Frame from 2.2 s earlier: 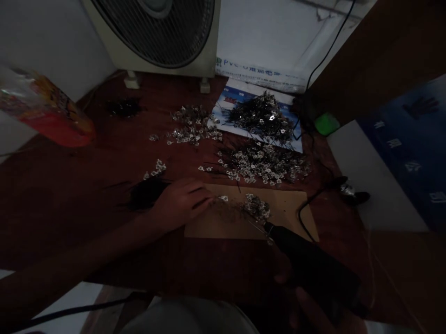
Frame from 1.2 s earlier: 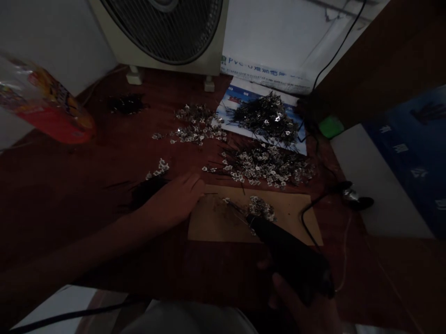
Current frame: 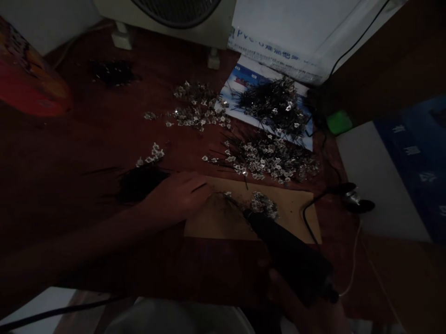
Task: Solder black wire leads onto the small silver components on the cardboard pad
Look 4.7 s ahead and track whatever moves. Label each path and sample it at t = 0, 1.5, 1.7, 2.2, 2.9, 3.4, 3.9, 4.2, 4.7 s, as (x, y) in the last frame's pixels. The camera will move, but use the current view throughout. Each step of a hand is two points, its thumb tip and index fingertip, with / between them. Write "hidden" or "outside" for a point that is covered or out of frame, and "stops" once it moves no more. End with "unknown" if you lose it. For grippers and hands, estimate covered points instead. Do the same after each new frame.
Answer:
right hand: (268, 265)/(268, 259) (271, 261)/(265, 256) (272, 260)/(264, 256) (272, 261)/(264, 256) (270, 262)/(265, 260) (269, 262)/(266, 262) (270, 262)/(273, 266) (271, 264)/(269, 255) (269, 263)/(268, 259)

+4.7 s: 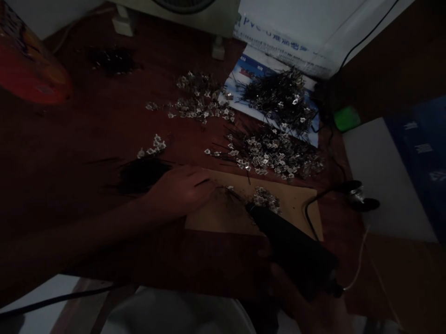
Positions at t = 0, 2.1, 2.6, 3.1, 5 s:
black soldering gun: (295, 248) (359, 283) (371, 290) (345, 272) (321, 262)
left hand: (211, 187)/(209, 188) (222, 161)/(220, 160) (253, 194)/(247, 193) (233, 193)/(226, 189) (184, 177)/(187, 166)
right hand: (270, 257)/(269, 253) (343, 296)/(301, 273) (357, 304)/(308, 277) (327, 283)/(297, 276) (299, 271)/(278, 258)

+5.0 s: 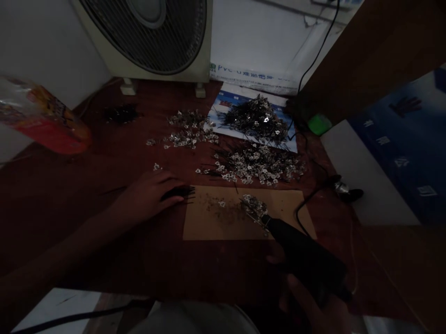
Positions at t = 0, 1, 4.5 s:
short black wire lead: (187, 196) (213, 198) (214, 203)
left hand: (180, 196)/(183, 186) (203, 194)/(204, 197) (208, 201)/(206, 203)
right hand: (285, 266)/(275, 262) (278, 272)/(273, 264) unknown

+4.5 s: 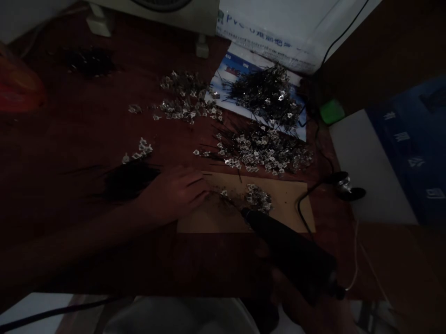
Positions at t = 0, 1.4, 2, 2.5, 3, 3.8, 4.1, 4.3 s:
black soldering gun: hidden (294, 247) (321, 258) (346, 268) (362, 272) (343, 260) (343, 259) (339, 258)
left hand: (208, 189)/(205, 191) (209, 191)/(207, 193) (210, 190)/(206, 193) (228, 168)/(224, 165) (239, 187)/(236, 192) (226, 190)/(222, 190) (217, 186)/(213, 179) (205, 174)/(200, 174)

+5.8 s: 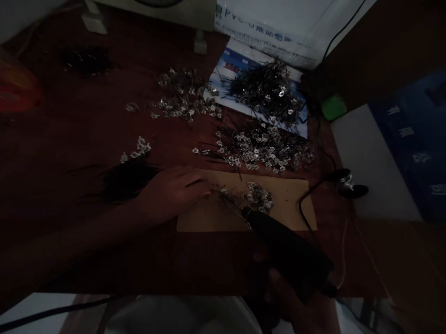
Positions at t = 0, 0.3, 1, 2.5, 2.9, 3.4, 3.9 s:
black soldering gun: (289, 249) (291, 247) (292, 246) (295, 243) (295, 242) (313, 247) (292, 250)
left hand: (208, 188)/(206, 189) (202, 187)/(208, 187) (199, 189)/(206, 187) (208, 190)/(210, 191) stops
right hand: (266, 261)/(261, 258) (268, 261)/(264, 266) (269, 260)/(268, 264) (272, 257)/(265, 251) (270, 258)/(265, 250) (289, 262)/(273, 255) (270, 267)/(267, 259)

